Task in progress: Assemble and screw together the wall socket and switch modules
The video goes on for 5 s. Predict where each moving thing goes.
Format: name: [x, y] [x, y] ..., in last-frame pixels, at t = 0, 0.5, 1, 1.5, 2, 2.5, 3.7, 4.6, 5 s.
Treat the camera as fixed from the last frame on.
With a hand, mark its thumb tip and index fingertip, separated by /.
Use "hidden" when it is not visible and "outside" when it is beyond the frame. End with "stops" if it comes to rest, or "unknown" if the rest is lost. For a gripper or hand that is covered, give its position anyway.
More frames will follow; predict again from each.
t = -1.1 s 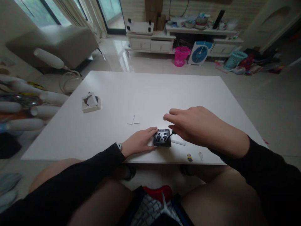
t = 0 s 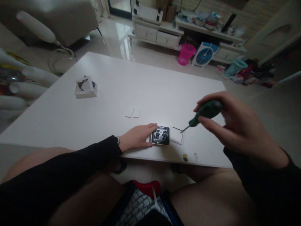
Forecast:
green-handled screwdriver: [203, 114] [177, 135] [170, 135] [165, 136] [165, 138] [165, 138] [165, 137] [167, 139] [171, 144]
left hand: [153, 144]/[161, 128] [155, 145]/[162, 129] [155, 145]/[162, 129] [154, 145]/[161, 130] [154, 145]/[162, 129] [154, 145]/[162, 129] [154, 146]/[161, 129] [154, 146]/[162, 130] [161, 146]/[166, 134]
right hand: [199, 119]/[195, 109] [173, 137]/[172, 138] [170, 137]/[170, 137] [170, 138]/[168, 137] [170, 136]/[168, 137] [170, 136]/[168, 136] [170, 138]/[166, 137] [170, 140]/[167, 139] [170, 144]/[165, 143]

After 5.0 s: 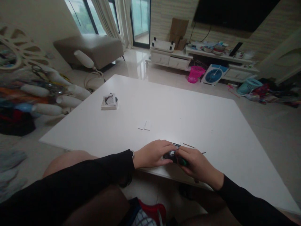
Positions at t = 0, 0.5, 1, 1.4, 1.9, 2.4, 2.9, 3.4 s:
green-handled screwdriver: [182, 161] [188, 158] [201, 161] [202, 161] [204, 155] [211, 143] [194, 142] [185, 146]
small dark screw: hidden [151, 121] [147, 121] [144, 122] [146, 125] stops
left hand: [172, 162]/[177, 150] [150, 125]/[151, 124] [142, 124]/[142, 122] [140, 129]/[144, 121] [142, 130]/[145, 122] [162, 164]/[170, 143] [169, 166]/[174, 146] [169, 164]/[174, 148]
right hand: [180, 161]/[176, 159] [183, 156]/[179, 154] [194, 159]/[191, 158] [196, 158]/[193, 158] [197, 157]/[194, 154] [207, 147]/[208, 132] [191, 146]/[197, 131] [183, 150]/[184, 138]

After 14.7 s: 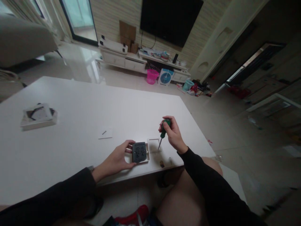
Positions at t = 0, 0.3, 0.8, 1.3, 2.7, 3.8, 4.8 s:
green-handled screwdriver: [164, 131] [159, 137] [147, 154] [147, 155] [144, 158] [143, 157] [141, 158]
black square switch module: [139, 152] [141, 152] [139, 155] [138, 155] [137, 156] stops
left hand: [136, 163]/[137, 145] [138, 164]/[137, 145] [137, 167]/[137, 147] stops
right hand: [164, 123]/[164, 119] [150, 139]/[152, 138] [141, 156]/[142, 157] [142, 158]/[140, 157] [140, 160]/[139, 159] [140, 161]/[138, 157] [139, 162]/[137, 155]

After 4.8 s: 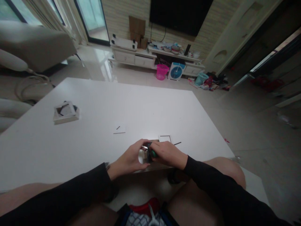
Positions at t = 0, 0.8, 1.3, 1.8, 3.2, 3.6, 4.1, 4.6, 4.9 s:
green-handled screwdriver: [153, 153] [158, 154] [158, 154] [159, 154] [176, 139] [175, 139] [173, 138] [161, 154] [158, 156]
black square switch module: [149, 153] [150, 146] [150, 146] [150, 146] [144, 138] [149, 148] [151, 146] stops
left hand: [148, 163]/[151, 144] [147, 158]/[151, 141] [147, 158]/[151, 141] [147, 157]/[151, 142] [144, 148]/[141, 129] [145, 158]/[153, 139] [147, 152]/[155, 138] [151, 155]/[152, 154] [149, 156]/[149, 157]
right hand: [152, 157]/[149, 150] [155, 155]/[153, 153] [155, 154]/[153, 153] [156, 154]/[154, 153] [171, 138]/[170, 139] [171, 139]/[168, 139] [168, 138]/[166, 139] [158, 156]/[154, 155] [157, 159]/[151, 157]

